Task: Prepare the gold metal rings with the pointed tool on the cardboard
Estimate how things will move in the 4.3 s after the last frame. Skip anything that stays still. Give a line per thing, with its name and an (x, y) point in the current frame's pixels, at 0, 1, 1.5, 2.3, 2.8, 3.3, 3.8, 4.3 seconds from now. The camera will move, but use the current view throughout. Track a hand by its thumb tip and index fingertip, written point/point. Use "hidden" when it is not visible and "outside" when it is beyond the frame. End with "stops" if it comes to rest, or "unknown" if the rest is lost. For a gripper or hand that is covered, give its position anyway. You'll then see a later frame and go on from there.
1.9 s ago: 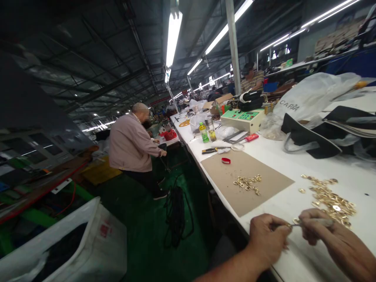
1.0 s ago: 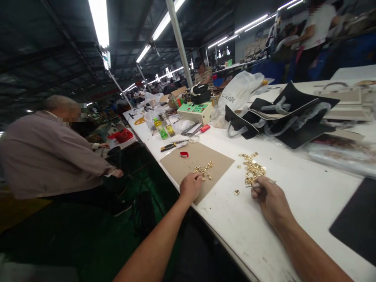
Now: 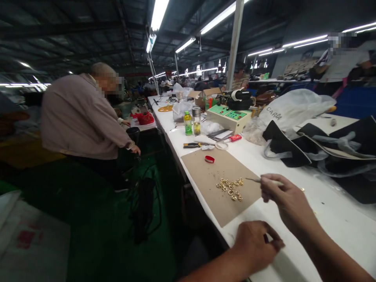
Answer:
pointed metal tool: (264, 182) (218, 157) (221, 157) (286, 219) (286, 220) (287, 221) (291, 221) (327, 215)
gold metal ring: hidden hidden hidden (258, 218) (260, 219) (260, 219) (259, 218) (234, 184)
left hand: (286, 246)/(282, 242) (284, 251)/(289, 243) (236, 218)/(236, 216) (264, 223)/(257, 220) (266, 225)/(260, 221) (266, 225)/(260, 221) (264, 222)/(258, 219) (243, 189)/(245, 186)
right hand: (261, 179)/(261, 180) (216, 157)/(216, 155) (223, 155)/(223, 157) (290, 214)/(287, 220) (287, 214)/(286, 222) (286, 213)/(286, 221) (291, 213)/(289, 222) (336, 210)/(331, 220)

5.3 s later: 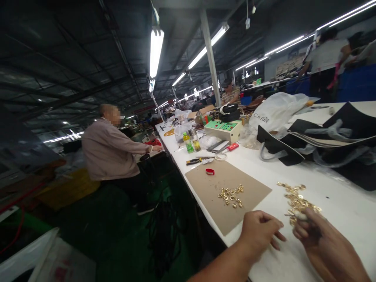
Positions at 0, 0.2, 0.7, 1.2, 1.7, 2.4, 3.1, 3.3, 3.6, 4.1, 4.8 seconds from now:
pointed metal tool: (294, 217) (291, 219) (291, 220) (287, 216) (289, 218) (286, 219) (287, 215) (290, 214) (299, 212) (337, 208) (326, 207)
gold metal ring: (278, 223) (278, 231) (280, 236) (273, 226) (270, 224) (271, 225) (269, 221) (247, 209) (230, 194) hidden hidden
left hand: (283, 225)/(281, 227) (280, 232)/(276, 226) (290, 239)/(285, 233) (277, 228)/(275, 228) (272, 227)/(273, 227) (272, 229)/(274, 228) (270, 226)/(270, 224) (248, 212)/(250, 210) (236, 198)/(236, 190) (296, 204)/(292, 204) (287, 208)/(282, 208)

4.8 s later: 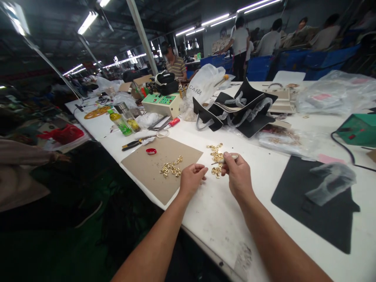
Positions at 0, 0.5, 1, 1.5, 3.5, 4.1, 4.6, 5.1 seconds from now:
pointed metal tool: (226, 160) (204, 176) (204, 177) (204, 177) (223, 163) (200, 175) stops
gold metal ring: (206, 168) (195, 185) (196, 185) (196, 185) hidden hidden hidden hidden
gold metal ring: hidden hidden hidden hidden (203, 169) (188, 182) stops
left hand: (208, 169)/(206, 170) (196, 187)/(194, 185) (197, 186)/(195, 185) (197, 186)/(195, 186) (205, 173)/(205, 169) (189, 183)/(187, 180) (190, 185)/(189, 182) (191, 185)/(190, 182)
right hand: (224, 153)/(225, 160) (199, 170)/(204, 176) (199, 170)/(204, 176) (199, 171)/(204, 177) (221, 159)/(224, 163) (198, 172)/(200, 175) stops

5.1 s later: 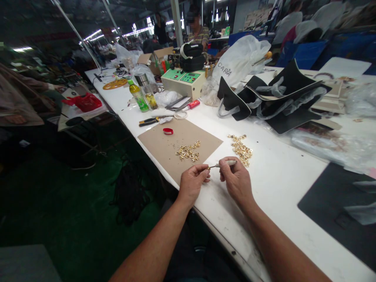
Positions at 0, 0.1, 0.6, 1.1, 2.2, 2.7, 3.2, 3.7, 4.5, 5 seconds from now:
pointed metal tool: (223, 164) (223, 164) (225, 169) (246, 159) (233, 166) (227, 169) (225, 169) (224, 169) (231, 161) (231, 164)
gold metal ring: (209, 168) (209, 168) (212, 174) (186, 155) hidden hidden hidden hidden hidden hidden
gold metal ring: (232, 167) (232, 167) (232, 167) (232, 167) (226, 169) hidden hidden hidden (214, 170) (216, 169)
left hand: (211, 170)/(209, 167) (211, 170)/(209, 167) (212, 175)/(211, 172) (189, 156)/(192, 153) (230, 172)/(226, 169) (223, 177)/(213, 179) (222, 175)/(217, 181) (220, 173)/(217, 177) (218, 172)/(217, 170) (217, 172)/(218, 168)
right hand: (222, 160)/(222, 165) (222, 160)/(221, 165) (222, 164)/(222, 171) (248, 152)/(249, 157) unknown

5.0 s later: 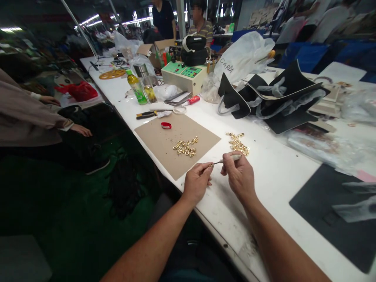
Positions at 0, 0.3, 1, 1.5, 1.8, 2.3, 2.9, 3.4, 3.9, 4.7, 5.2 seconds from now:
pointed metal tool: (227, 160) (227, 160) (226, 162) (227, 161) (259, 151) (258, 153) (246, 152) (227, 156) (223, 163) (219, 167) (216, 170)
gold metal ring: (212, 164) (212, 165) (214, 168) (214, 166) (189, 156) hidden hidden hidden hidden hidden hidden
gold metal ring: hidden hidden hidden hidden hidden (234, 165) (226, 163) (204, 166) (207, 167) (209, 170) (206, 173)
left hand: (213, 167)/(214, 164) (213, 168)/(215, 165) (214, 170)/(216, 168) (210, 168)/(211, 166) (188, 157)/(190, 155) (233, 166)/(228, 163) (223, 167)/(225, 166) (208, 171)/(206, 167) (210, 169)/(208, 167) (209, 171)/(210, 170) (206, 175)/(207, 175)
right hand: (225, 154)/(225, 160) (224, 154)/(225, 161) (223, 154)/(224, 164) (231, 150)/(228, 159) (261, 142)/(257, 150) (262, 145)/(259, 151) (250, 146)/(243, 154) (226, 156)/(222, 155) (220, 159)/(221, 164) (212, 166)/(213, 170) (208, 170)/(209, 176)

